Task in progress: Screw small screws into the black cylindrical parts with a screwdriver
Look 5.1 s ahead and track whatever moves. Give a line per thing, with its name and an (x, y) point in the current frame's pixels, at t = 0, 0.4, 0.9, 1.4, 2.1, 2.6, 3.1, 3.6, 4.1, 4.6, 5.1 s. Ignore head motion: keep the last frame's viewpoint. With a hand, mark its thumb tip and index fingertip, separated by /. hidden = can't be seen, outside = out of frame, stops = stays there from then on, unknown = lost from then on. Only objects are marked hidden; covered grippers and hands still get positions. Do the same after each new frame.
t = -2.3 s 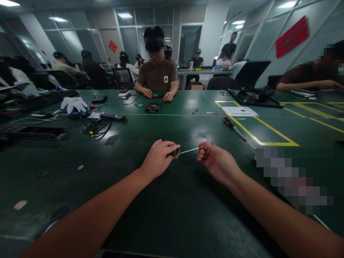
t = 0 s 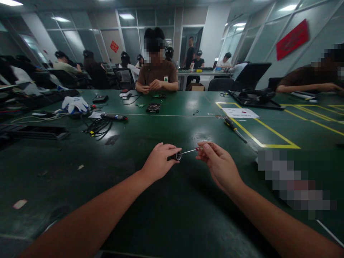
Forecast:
right hand: (203, 143)/(198, 144) (207, 140)/(204, 143) (203, 144)/(198, 144) (202, 144)/(200, 145) (207, 139)/(206, 143) (201, 144)/(198, 144) (200, 145)/(197, 144) (200, 145)/(197, 144) (202, 144)/(201, 145) stops

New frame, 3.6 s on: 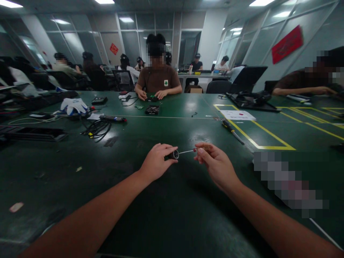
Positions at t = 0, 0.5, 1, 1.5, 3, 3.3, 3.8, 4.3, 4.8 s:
right hand: (198, 147)/(195, 146) (200, 146)/(199, 147) (201, 144)/(200, 146) (201, 144)/(199, 146) (198, 146)/(194, 147) (199, 145)/(194, 147) (201, 144)/(197, 146) (205, 141)/(202, 145) (200, 145)/(196, 146)

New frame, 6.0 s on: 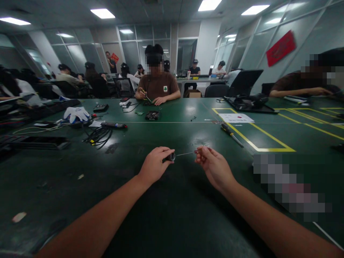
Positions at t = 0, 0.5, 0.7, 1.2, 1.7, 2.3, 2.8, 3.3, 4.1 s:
small screwdriver with clear and red handle: (195, 152) (192, 154) (195, 158) (194, 155) (194, 153) (194, 159) (193, 156) (196, 154) (196, 157)
right hand: (202, 146)/(198, 149) (195, 151)/(192, 149) (200, 148)/(192, 151) (198, 148)/(194, 151) (201, 146)/(198, 150) (199, 148)/(193, 152) (198, 149)/(193, 153) (202, 144)/(198, 150) (199, 149)/(196, 151)

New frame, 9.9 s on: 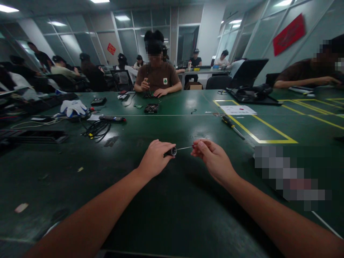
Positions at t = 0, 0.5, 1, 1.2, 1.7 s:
small screwdriver with clear and red handle: (193, 146) (194, 149) (193, 147) (198, 143) (211, 137)
right hand: (197, 140)/(193, 143) (199, 139)/(192, 144) (197, 139)/(194, 143) (202, 135)/(201, 140) (208, 134)/(208, 133)

